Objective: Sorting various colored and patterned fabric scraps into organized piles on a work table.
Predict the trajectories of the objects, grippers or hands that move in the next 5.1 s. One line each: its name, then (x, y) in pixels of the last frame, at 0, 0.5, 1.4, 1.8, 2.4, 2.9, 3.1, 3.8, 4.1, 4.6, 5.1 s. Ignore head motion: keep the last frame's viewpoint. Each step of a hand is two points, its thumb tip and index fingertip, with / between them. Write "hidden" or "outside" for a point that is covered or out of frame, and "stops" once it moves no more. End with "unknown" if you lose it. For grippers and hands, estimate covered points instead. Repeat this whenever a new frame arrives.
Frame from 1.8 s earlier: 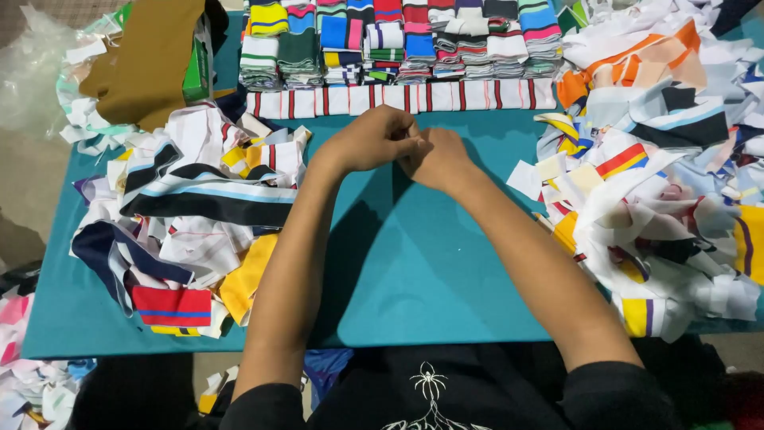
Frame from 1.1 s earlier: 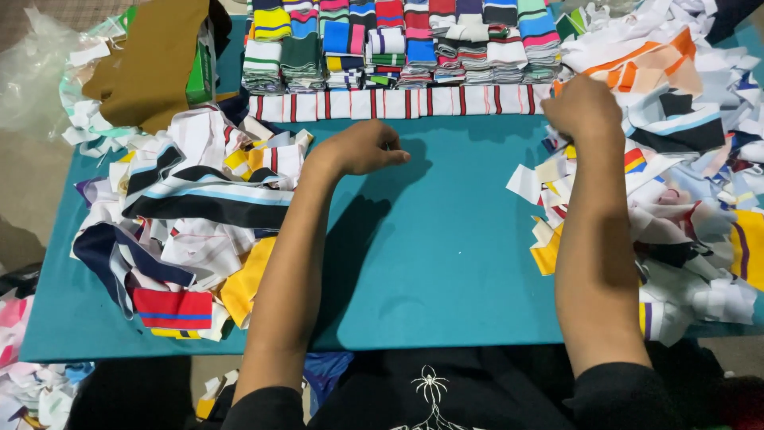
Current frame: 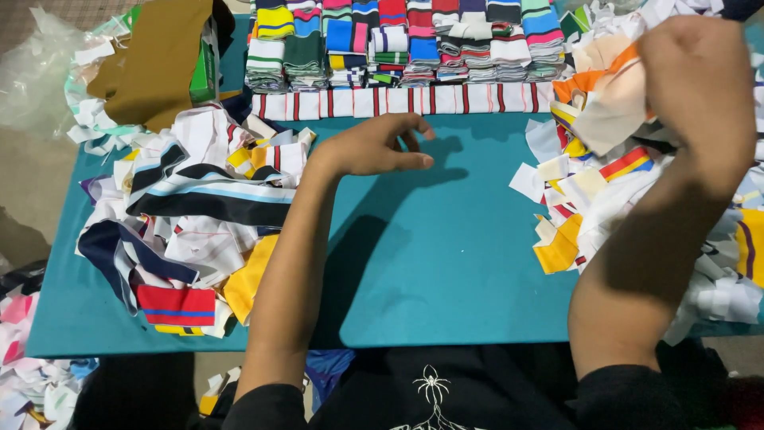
orange and peach fabric strip: (611, 96) (446, 200) (396, 221) (396, 221) (396, 221) (396, 221) (396, 221) (396, 221) (396, 221) (384, 205) (354, 221)
bunch of orange, peach and pale blue scraps: (661, 72) (661, 72) (650, 59) (624, 74) (462, 226) (462, 226) (462, 226) (462, 226) (462, 226) (460, 238) (387, 214)
navy and pale blue fabric strip: hidden hidden (605, 111) (587, 139) (568, 153) (558, 160) (542, 168) (510, 183) (510, 183) (510, 183) (482, 175)
yellow scrap with purple stripes: (571, 131) (571, 131) (571, 131) (571, 131) (571, 131) (571, 131) (571, 131) (512, 147) (433, 206) (422, 186) (413, 170)
black, white and blue striped scrap: (690, 128) (690, 128) (653, 165) (632, 186) (535, 201) stops
left hand: (430, 162)/(432, 141) (439, 172)/(434, 178) (398, 166)/(407, 132) (408, 164)/(414, 134) (404, 165)/(409, 135) (408, 169)/(413, 138) (417, 175)/(424, 145) (417, 176)/(426, 147) (417, 198)/(444, 145) (483, 255)/(497, 165) (370, 197)/(375, 179)
right hand: (643, 33)/(657, 76) (483, 104)/(472, 106) (713, 44)/(712, 38) (670, 35)/(681, 25) (557, 126)/(585, 101) (517, 170)/(530, 158) (451, 210)/(462, 196) (525, 149)/(523, 140) (446, 200)/(436, 202) (483, 138)/(490, 126) (549, 180)/(540, 160)

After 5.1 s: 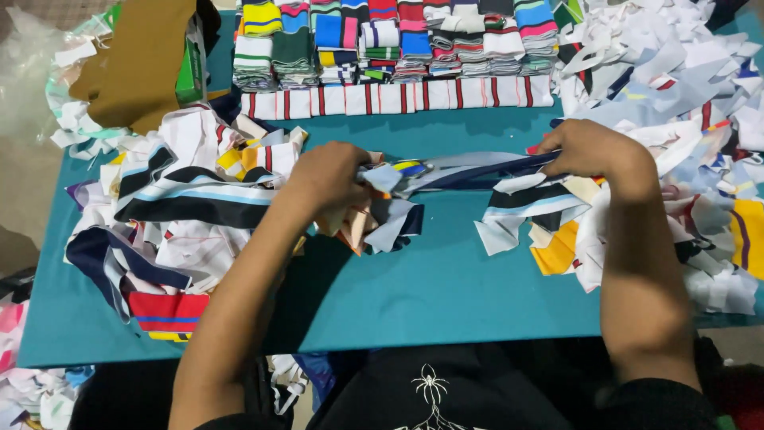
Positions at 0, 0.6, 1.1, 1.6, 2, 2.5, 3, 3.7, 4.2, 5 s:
orange and peach fabric strip: (349, 223) (308, 235) (250, 156) (248, 156) (266, 173) (332, 227) (354, 211) (345, 181) (345, 169) (291, 140)
bunch of orange, peach and pale blue scraps: (382, 217) (348, 222) (346, 215) (331, 198) (295, 201) (354, 205) (393, 218) (359, 235) (361, 228) (370, 214)
navy and pale blue fabric strip: (477, 171) (437, 182) (556, 140) (565, 136) (562, 128) stops
yellow scrap with purple stripes: (408, 168) (358, 162) (353, 155) (334, 153) (322, 151) (354, 211) (384, 266) stops
small white fabric scrap: hidden hidden hidden hidden hidden hidden hidden hidden (375, 183) (431, 132)
left hand: (365, 196)/(369, 178) (303, 200)/(307, 151) (360, 224)/(364, 178) (328, 212)/(332, 171) (309, 190)/(304, 135) (375, 194)/(380, 185) (327, 183)/(338, 161) (335, 131)/(339, 126) (317, 137)/(308, 121) (259, 101)/(277, 109)
right hand: (545, 174)/(536, 154) (489, 187)/(473, 164) (650, 101)/(671, 90) (504, 193)/(503, 184) (465, 174)/(465, 161) (365, 217)/(350, 159) (442, 166)/(414, 166) (364, 190)/(339, 175) (372, 187)/(372, 188) (438, 134)/(436, 135)

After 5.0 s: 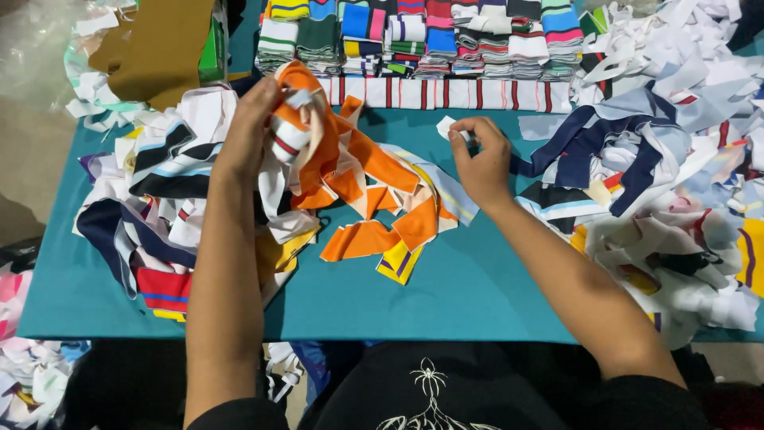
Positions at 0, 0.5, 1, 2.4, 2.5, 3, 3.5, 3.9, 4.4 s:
orange and peach fabric strip: (308, 125) (368, 155) (368, 155) (396, 160) (397, 158) (395, 159) (278, 122) (244, 116) (345, 150)
bunch of orange, peach and pale blue scraps: (388, 203) (401, 219) (401, 219) (401, 219) (401, 219) (401, 219) (395, 187) (426, 181) (401, 198)
small white fabric scrap: (448, 128) (442, 124) hidden (451, 145) (460, 147) hidden hidden hidden hidden
white strip with red stripe: (286, 134) (338, 205) (395, 156) (441, 168) stops
left hand: (281, 83)/(298, 93) (330, 227)/(320, 207) (403, 157)/(408, 150) (401, 179)/(403, 153) (400, 178)/(403, 152) (400, 179)/(402, 152) (245, 79)/(264, 85) (214, 91)/(223, 95) (330, 168)/(349, 144)
right hand: (454, 130)/(452, 131) (452, 121)/(446, 130) (435, 139)/(387, 143) (466, 141)/(449, 139) (460, 146)/(447, 143) (604, 69)/(632, 68) (438, 135)/(431, 134) (558, 87)/(547, 93) (433, 172)/(423, 158)

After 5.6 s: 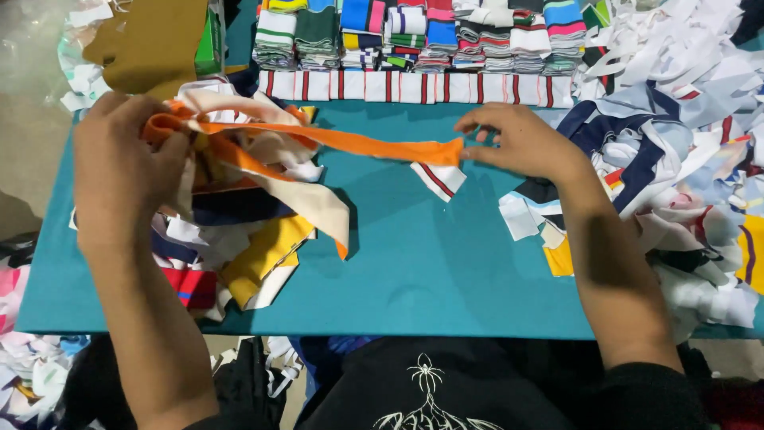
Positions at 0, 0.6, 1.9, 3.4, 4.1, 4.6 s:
orange and peach fabric strip: (221, 137) (143, 181) stops
bunch of orange, peach and pale blue scraps: (292, 161) (246, 133) (211, 119) stops
yellow scrap with purple stripes: (205, 155) (179, 171) stops
white strip with red stripe: (438, 179) (434, 175) (439, 164) (441, 151) (436, 149) (438, 138)
left hand: (175, 133)/(166, 114) (352, 184)/(356, 126) (375, 135)/(378, 122) (422, 156)/(439, 103) (422, 104)/(416, 128) (436, 97)/(407, 122)
right hand: (464, 157)/(457, 134) (437, 164)/(430, 170) (458, 147)/(459, 156) (429, 136)/(410, 147) (425, 135)/(425, 118) (448, 91)/(431, 93)

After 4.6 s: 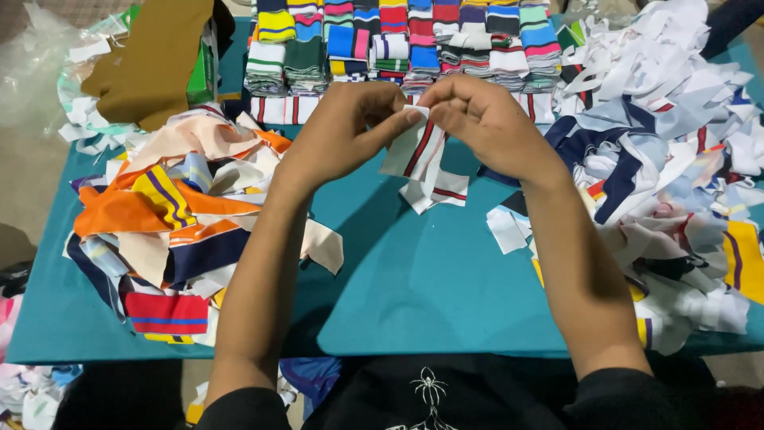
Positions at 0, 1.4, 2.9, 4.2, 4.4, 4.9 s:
white strip with red stripe: (421, 153) (422, 147) (415, 145) (422, 129) stops
left hand: (423, 114)/(396, 138) (426, 110)/(418, 115) (414, 98)/(409, 124) (411, 112)/(407, 108) (414, 115)/(416, 105) (402, 112)/(421, 104)
right hand: (434, 107)/(418, 109) (436, 93)/(453, 127) (421, 113)/(428, 117) (427, 115)/(417, 97) (427, 114)/(417, 97) (436, 107)/(430, 100)

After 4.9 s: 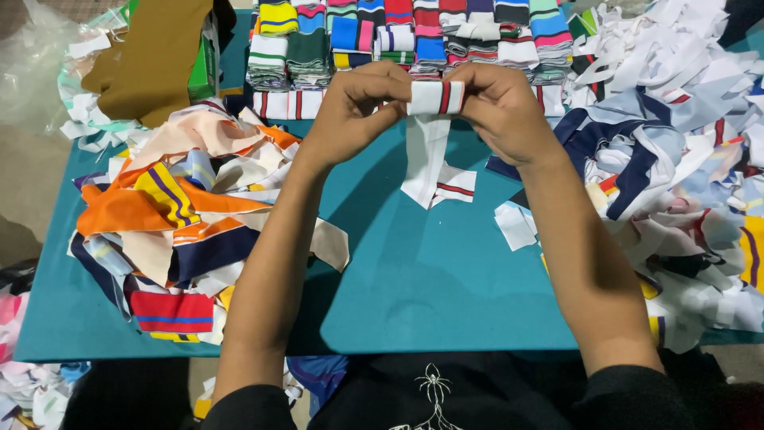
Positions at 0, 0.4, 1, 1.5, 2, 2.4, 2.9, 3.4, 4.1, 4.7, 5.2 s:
white strip with red stripe: (432, 122) (428, 128) (430, 116) (430, 113) (431, 129) (431, 123) (428, 108) (432, 102) (430, 114) (432, 102) (434, 103)
left hand: (407, 107)/(426, 98) (429, 100)/(430, 95) (431, 101)/(417, 108) (428, 109)/(434, 85) (422, 96)/(432, 108) (428, 102)/(434, 80) (426, 101)/(433, 87) (421, 106)/(433, 95) (427, 96)/(428, 63) (430, 102)/(432, 91) (416, 99)/(428, 99)
right hand: (441, 101)/(435, 94) (457, 89)/(442, 70) (439, 88)/(429, 77) (435, 101)/(425, 79) (463, 88)/(439, 94) (434, 101)/(436, 106) (435, 101)/(424, 86) (444, 103)/(428, 78) (434, 105)/(427, 94) (436, 96)/(427, 73) (443, 100)/(434, 81)

